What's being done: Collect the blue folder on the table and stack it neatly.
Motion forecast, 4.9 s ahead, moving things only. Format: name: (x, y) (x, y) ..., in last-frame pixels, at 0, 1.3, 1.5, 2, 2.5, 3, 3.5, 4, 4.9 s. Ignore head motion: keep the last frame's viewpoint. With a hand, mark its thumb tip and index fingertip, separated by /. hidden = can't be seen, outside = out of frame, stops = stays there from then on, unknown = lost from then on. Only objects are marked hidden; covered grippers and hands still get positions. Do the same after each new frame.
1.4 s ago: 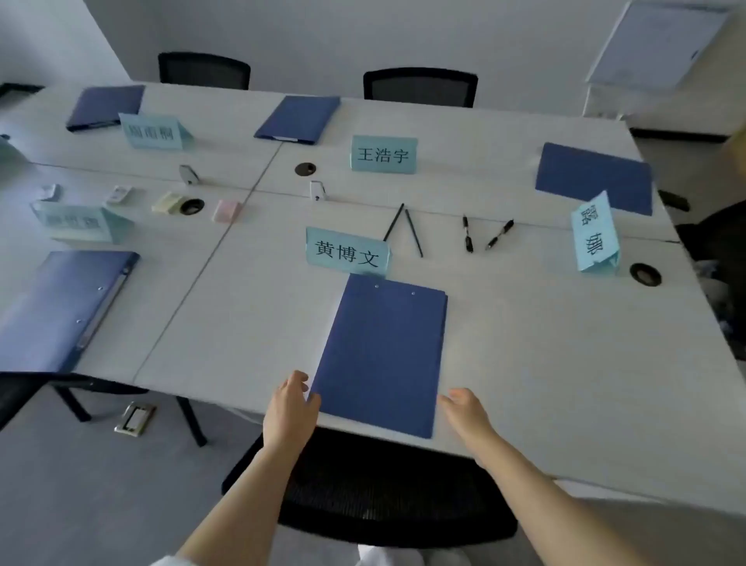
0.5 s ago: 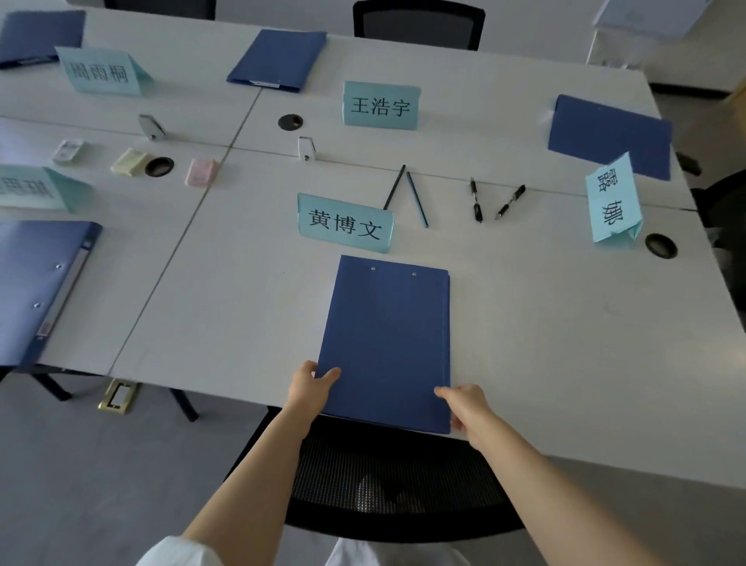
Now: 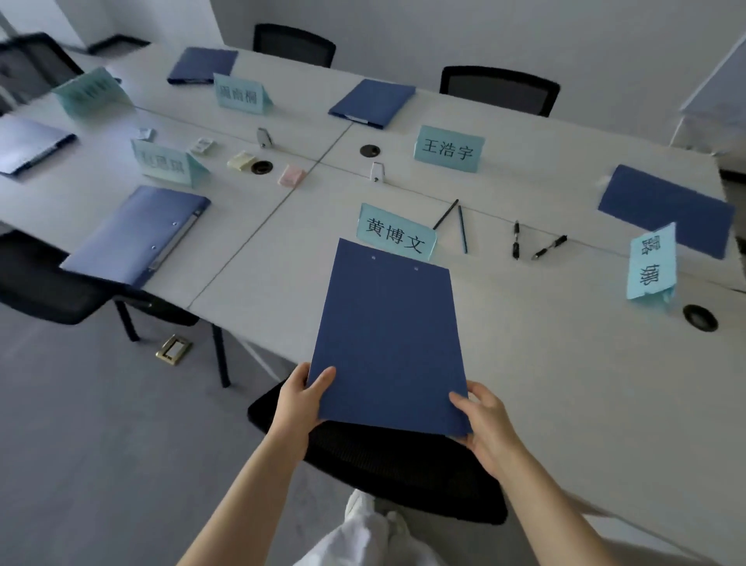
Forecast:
blue folder: (389, 338) outside outside outside outside outside outside outside hidden
blue folder: (140, 235) (140, 235) (140, 235) (140, 235) (143, 231) (113, 210) outside outside outside
left hand: (334, 370)/(334, 368) outside outside outside outside outside outside outside outside
right hand: (450, 393)/(446, 382) (27, 413)/(10, 404) (23, 365)/(21, 358) (119, 274)/(133, 281) (118, 263)/(137, 279) (77, 231)/(83, 234) outside outside outside

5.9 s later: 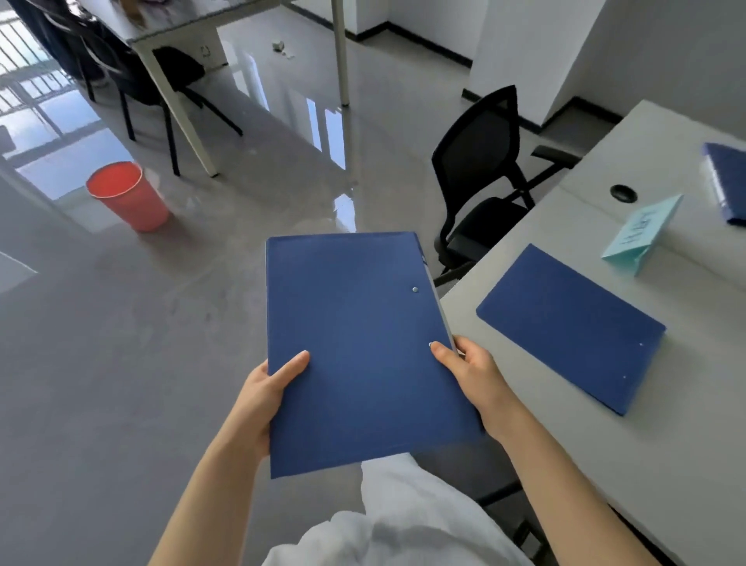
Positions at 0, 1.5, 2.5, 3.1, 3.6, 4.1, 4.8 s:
blue folder: (361, 350) (392, 125) (409, 115) (402, 99) (375, 31) hidden hidden
blue folder: (574, 324) (511, 306) (516, 165) (419, 120) (383, 65) (428, 48) (508, 21)
left hand: (310, 352)/(315, 354) (375, 119)/(377, 127) (391, 100)/(392, 117) (374, 76)/(378, 102) (349, 35)/(352, 43) (402, 1)/(406, 20) outside
right hand: (432, 341)/(424, 343) (437, 285)/(430, 297) (473, 153)/(480, 165) (441, 129)/(438, 130) (409, 68)/(414, 79) (461, 31)/(455, 37) (541, 1)/(535, 12)

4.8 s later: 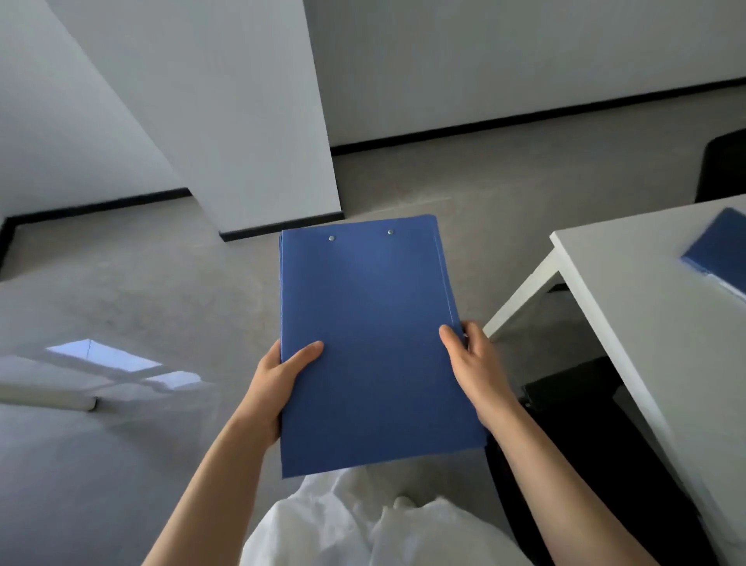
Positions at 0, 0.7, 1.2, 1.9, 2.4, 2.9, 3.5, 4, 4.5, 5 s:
blue folder: (373, 344) (420, 175) (521, 97) (618, 57) (690, 66) (708, 72) (704, 66) (701, 65) (703, 62) (705, 32)
blue folder: (720, 251) (720, 251) (720, 251) (720, 251) (720, 251) outside (718, 230) (719, 234) outside outside
left hand: (322, 344)/(321, 337) (389, 149)/(392, 153) (498, 72)/(495, 79) (615, 26)/(611, 36) (689, 40)/(684, 48) (713, 46)/(706, 55) (710, 39)/(704, 52) (708, 39)/(700, 52) (710, 35)/(704, 48) (713, 6)/(703, 24)
right hand: (442, 324)/(441, 337) (475, 181)/(469, 192) (574, 106)/(566, 116) (655, 84)/(647, 95) (718, 173)/(706, 177) (682, 203)/(696, 220) (642, 200)/(636, 202) (666, 204)/(640, 214) (708, 161)/(716, 179) (729, 65)/(734, 74)

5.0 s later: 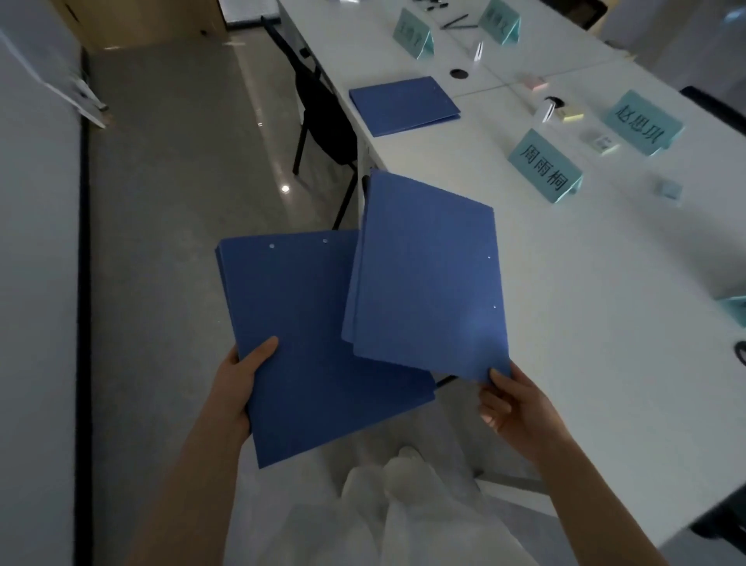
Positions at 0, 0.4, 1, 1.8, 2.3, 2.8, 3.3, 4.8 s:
blue folder: (428, 278) (299, 321) (284, 222) (245, 103) (266, 53) (271, 43) (265, 42) (260, 28)
blue folder: (403, 105) (403, 105) (403, 105) (403, 105) (403, 105) (402, 102) (387, 118) (286, 3)
left hand: (280, 337)/(273, 334) (238, 318)/(234, 318) (234, 198)/(232, 208) (203, 65)/(206, 76) (239, 25)/(240, 34) (248, 15)/(249, 28) (243, 10)/(247, 27) outside/(239, 14)
right hand: (487, 372)/(489, 362) (392, 347)/(386, 331) (324, 182)/(320, 203) (279, 72)/(279, 97) (338, 68)/(336, 81) (350, 111)/(366, 105) (354, 119)/(370, 126) (311, 3)/outside

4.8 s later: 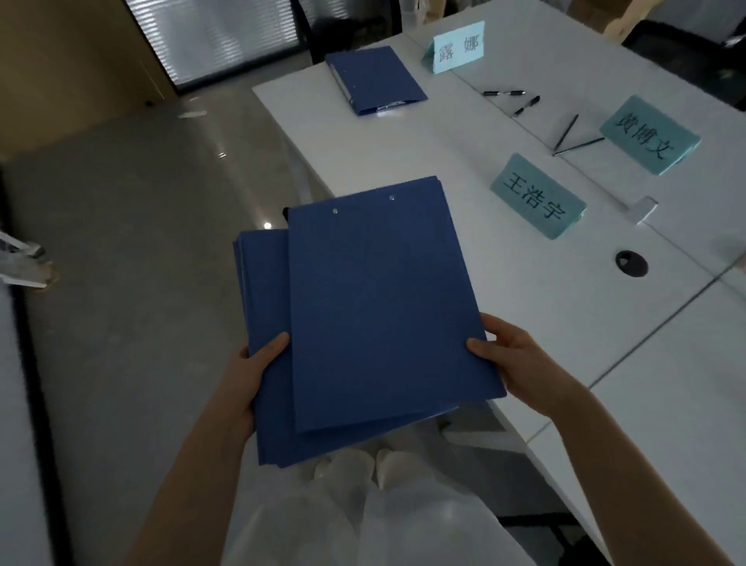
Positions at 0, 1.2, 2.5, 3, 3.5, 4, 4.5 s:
blue folder: (387, 303) (114, 219) (157, 36) outside outside outside outside
blue folder: (375, 79) (375, 79) (375, 79) (375, 79) (371, 79) (339, 67) (342, 72)
left hand: (290, 334)/(286, 334) (28, 212)/(63, 218) outside/(122, 8) outside outside outside outside
right hand: (467, 338)/(452, 314) (152, 200)/(167, 204) (175, 25)/(199, 38) (302, 39)/(315, 47) (315, 63)/(337, 61) (291, 51)/(291, 52) (307, 39)/(307, 53)

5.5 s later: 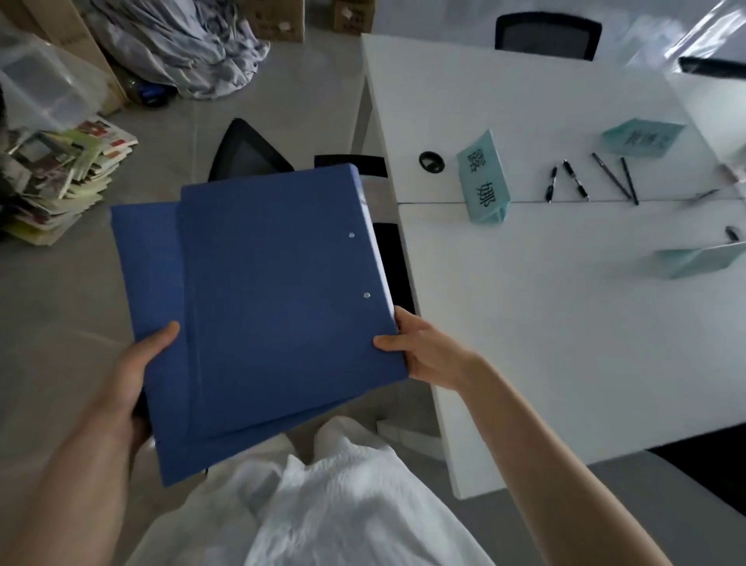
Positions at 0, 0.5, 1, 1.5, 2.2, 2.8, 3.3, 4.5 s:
blue folder: (233, 338) hidden hidden hidden hidden hidden hidden (475, 8)
blue folder: (289, 298) (123, 267) (104, 194) (157, 78) outside outside outside (462, 9)
left hand: (182, 324)/(199, 324) (1, 251)/(43, 244) (7, 145)/(32, 154) (87, 23)/(107, 42) outside outside outside outside
right hand: (370, 346)/(361, 317) (201, 291)/(211, 286) (173, 193)/(160, 212) (205, 69)/(208, 89) outside outside outside (438, 5)/(451, 16)

